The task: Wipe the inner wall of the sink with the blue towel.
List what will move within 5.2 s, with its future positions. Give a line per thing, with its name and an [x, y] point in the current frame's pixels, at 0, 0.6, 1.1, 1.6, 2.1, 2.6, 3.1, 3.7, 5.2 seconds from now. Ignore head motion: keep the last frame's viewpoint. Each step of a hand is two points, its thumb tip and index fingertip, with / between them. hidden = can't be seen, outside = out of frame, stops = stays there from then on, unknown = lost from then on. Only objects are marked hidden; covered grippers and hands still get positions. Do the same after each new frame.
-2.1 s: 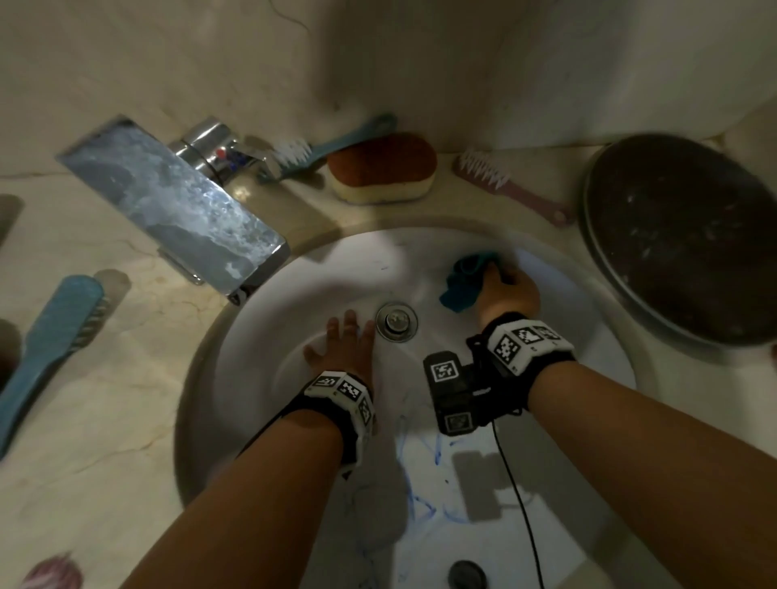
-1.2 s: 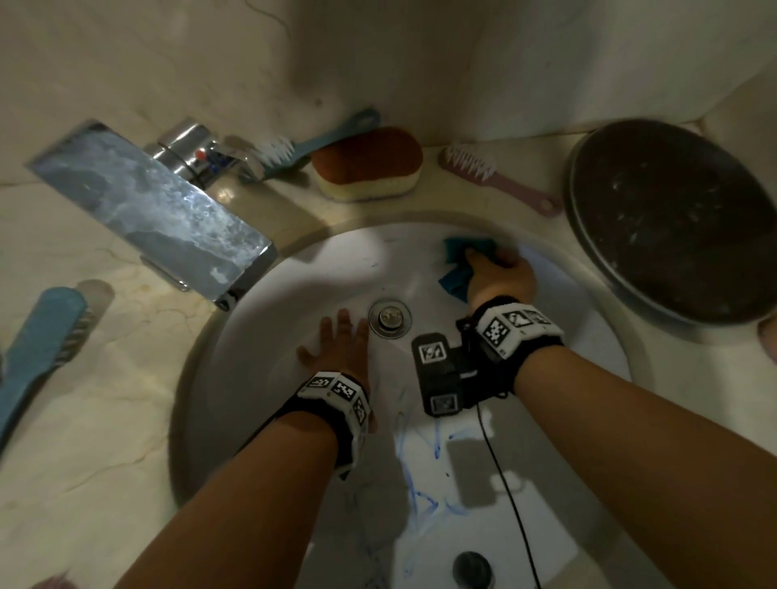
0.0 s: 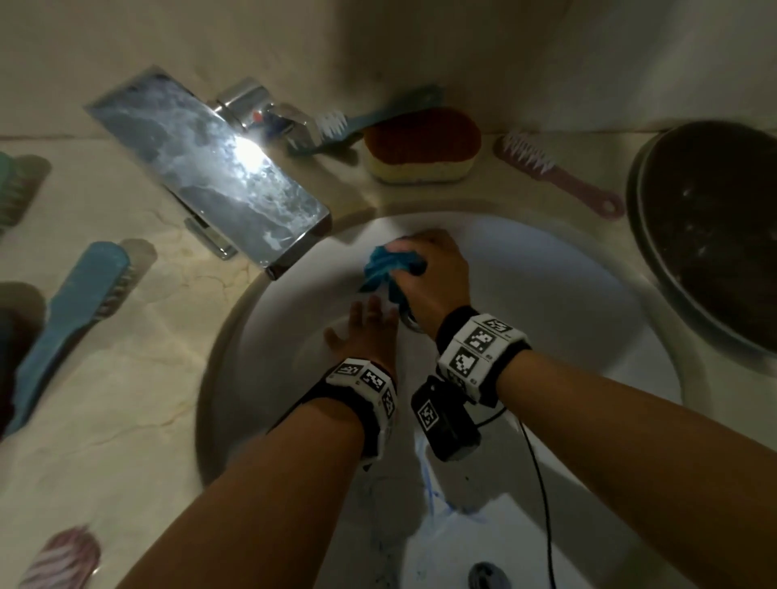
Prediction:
blue towel: [388, 268] [399, 294] [406, 289] [377, 293] [368, 287] [383, 274] [381, 283] [400, 343] [352, 388]
left hand: [393, 373]/[394, 305] [394, 362]/[394, 314] [391, 306]/[399, 281] [394, 310]/[391, 275] [402, 309]/[418, 278] [392, 296]/[391, 285] [372, 309]/[376, 274] [400, 372]/[401, 337] [204, 498]/[176, 370]
right hand: [404, 271]/[393, 248] [463, 339]/[450, 287] [460, 362]/[451, 293] [460, 360]/[450, 292] [459, 362]/[449, 292] [459, 360]/[449, 289] [459, 361]/[449, 291] [437, 328]/[418, 306] [356, 391]/[345, 356]

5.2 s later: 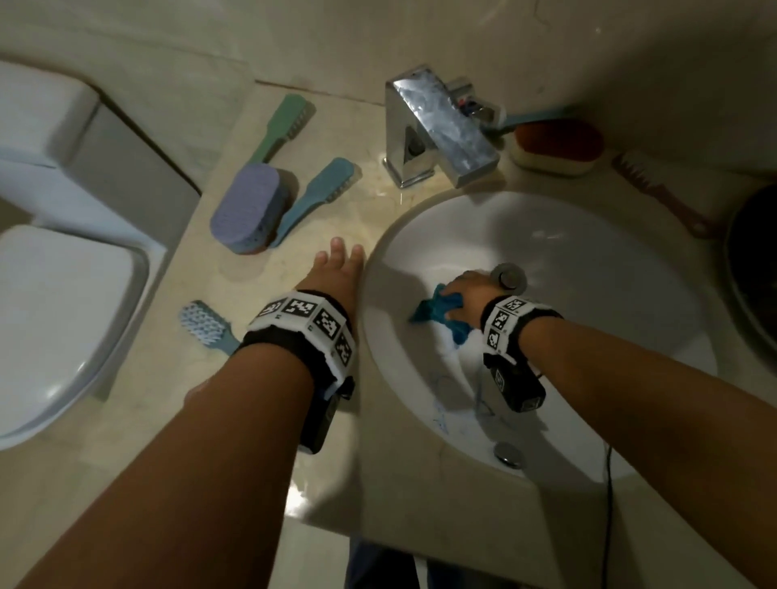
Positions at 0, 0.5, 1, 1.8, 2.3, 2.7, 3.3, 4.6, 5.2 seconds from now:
blue towel: [442, 312] [442, 322] [430, 329] [425, 310] [426, 326] [428, 340] [478, 319] [538, 302] [552, 267]
left hand: [354, 320]/[357, 245] [358, 356]/[357, 243] [359, 354]/[357, 242] [358, 354]/[357, 241] [358, 345]/[357, 241] [358, 338]/[357, 241] [356, 318]/[358, 240] [385, 337]/[378, 253] [523, 229]/[504, 229]
right hand: [446, 313]/[443, 290] [450, 328]/[440, 306] [438, 338]/[428, 305] [439, 315]/[431, 307] [436, 320]/[429, 313] [440, 345]/[428, 329] [490, 320]/[476, 310] [556, 303]/[547, 297] [594, 254]/[569, 229]

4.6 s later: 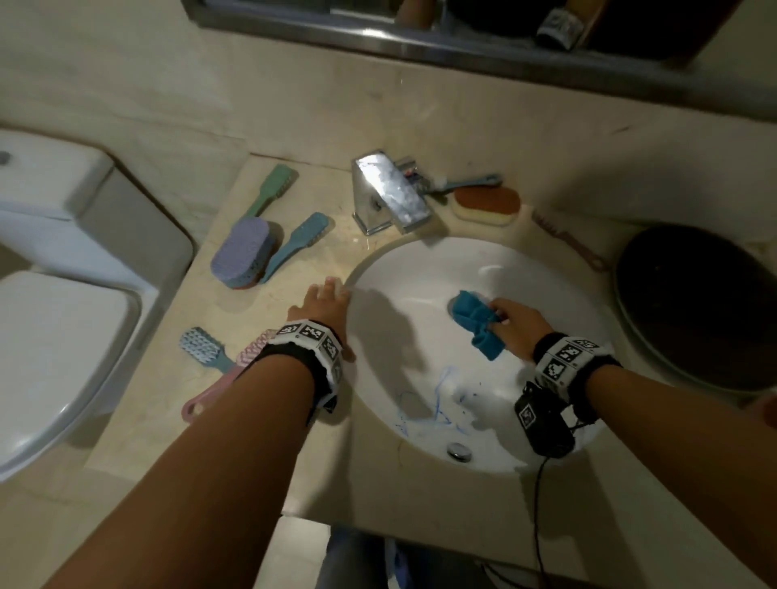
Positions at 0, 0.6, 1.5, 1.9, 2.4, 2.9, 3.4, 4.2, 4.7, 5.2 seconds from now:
blue towel: [477, 322] [453, 284] [414, 263] [461, 272] [487, 252] [464, 280] [475, 262] [474, 259] [456, 275] [452, 268]
left hand: [353, 352]/[348, 285] [431, 260]/[423, 260] [410, 176]/[402, 194] [435, 246]/[422, 231] [448, 270]/[438, 265] [431, 226]/[416, 214] [419, 233]/[410, 226] [432, 250]/[436, 195] [427, 223]/[444, 227] [436, 243]/[443, 194]
right hand: [491, 322]/[484, 318] [478, 275]/[461, 260] [455, 201]/[449, 208] [496, 143]/[488, 163] [576, 89]/[565, 107] [530, 247]/[526, 222] [519, 219]/[523, 220] [500, 209]/[490, 201] [511, 260]/[490, 248] [498, 231]/[486, 223]

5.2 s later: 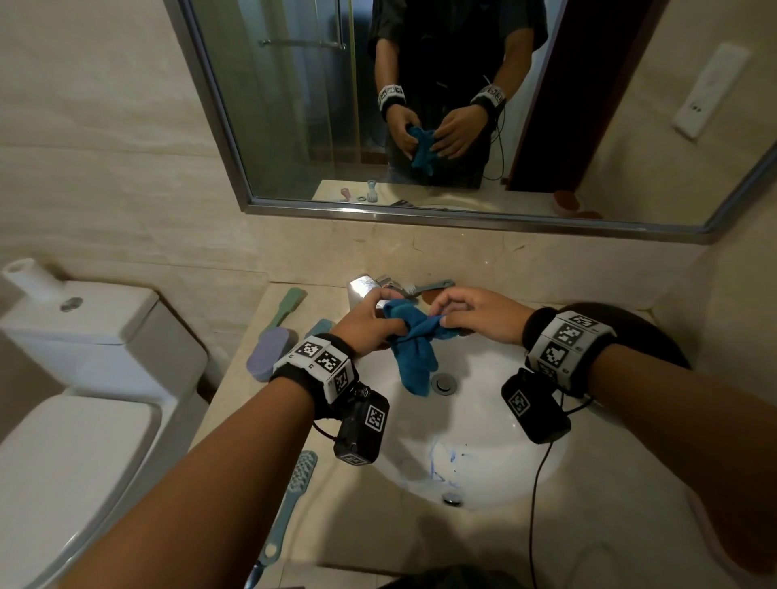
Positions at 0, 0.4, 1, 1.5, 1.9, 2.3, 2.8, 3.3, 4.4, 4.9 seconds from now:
blue towel: [415, 342] [414, 326] [426, 319] [412, 332] [422, 330] [416, 331] [416, 336] [409, 387] [375, 420] [375, 419]
left hand: [404, 329]/[405, 301] [396, 328]/[394, 290] [422, 330]/[413, 297] [397, 336]/[407, 310] [396, 324]/[403, 301] [413, 336]/[412, 314] [411, 343]/[406, 319] [371, 422]/[349, 372] [346, 448]/[335, 379] [345, 446]/[335, 378]
right hand: [437, 319]/[429, 315] [424, 329]/[425, 303] [431, 314]/[430, 287] [427, 321]/[427, 301] [430, 330]/[426, 310] [423, 322]/[417, 316] [418, 330]/[416, 322] [411, 385]/[404, 369] [375, 421]/[373, 405] [381, 414]/[369, 407]

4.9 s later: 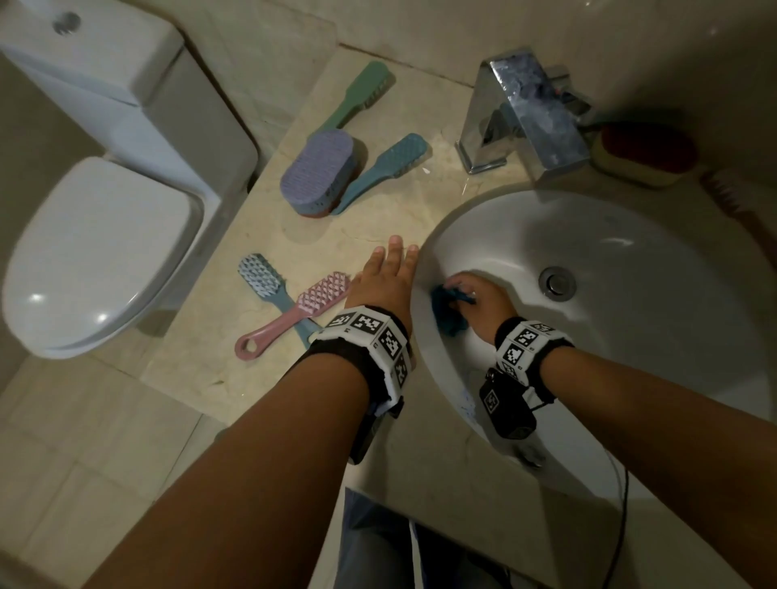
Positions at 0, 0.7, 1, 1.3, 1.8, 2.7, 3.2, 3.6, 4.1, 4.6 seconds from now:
blue towel: [448, 308] [448, 342] [450, 314] [458, 366] [454, 374] [467, 397] [472, 396] [481, 410] [483, 410] [477, 395]
left hand: [403, 345]/[411, 242] [400, 333]/[412, 241] [407, 333]/[411, 241] [406, 358]/[411, 241] [409, 364]/[411, 242] [416, 407]/[403, 275] [414, 399]/[401, 272] stops
right hand: [460, 304]/[444, 290] [449, 352]/[441, 334] [461, 319]/[450, 320] [468, 368]/[451, 361] [460, 377]/[441, 363] [474, 399]/[455, 388] [480, 394]/[460, 392] [479, 417]/[465, 403] [490, 421]/[468, 399] [479, 405]/[456, 385]

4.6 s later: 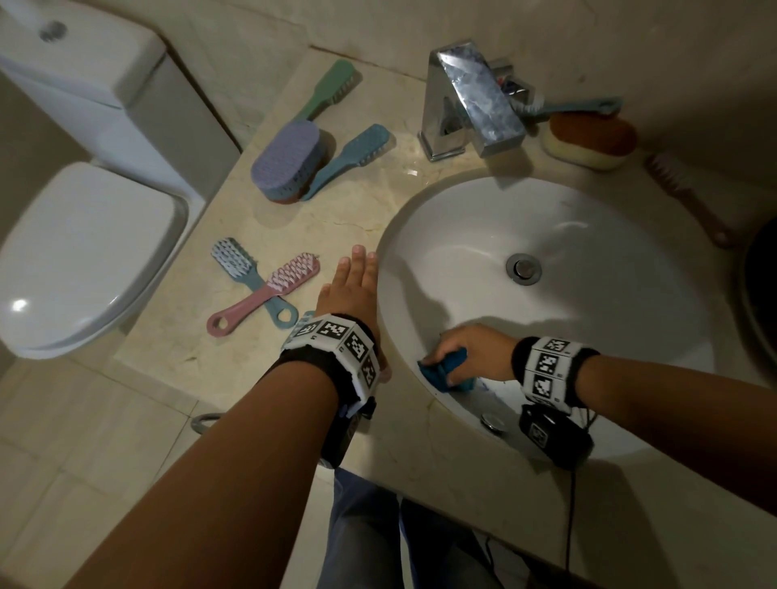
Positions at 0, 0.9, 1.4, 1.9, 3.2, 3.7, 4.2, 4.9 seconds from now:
blue towel: [444, 370] [430, 361] [422, 342] [446, 359] [445, 344] [466, 374] [469, 383] [470, 382]
left hand: [382, 372]/[368, 251] [382, 360]/[368, 250] [381, 366]/[368, 250] [381, 356]/[369, 249] [374, 332]/[368, 248] [378, 340]/[368, 250] [381, 353]/[369, 250] [383, 369]/[370, 248]
right hand: [446, 379]/[425, 362] [432, 368]/[418, 353] [418, 345]/[408, 327] [443, 365]/[426, 345] [449, 345]/[433, 329] [466, 392]/[451, 373] [472, 389]/[452, 381] [472, 383]/[454, 380]

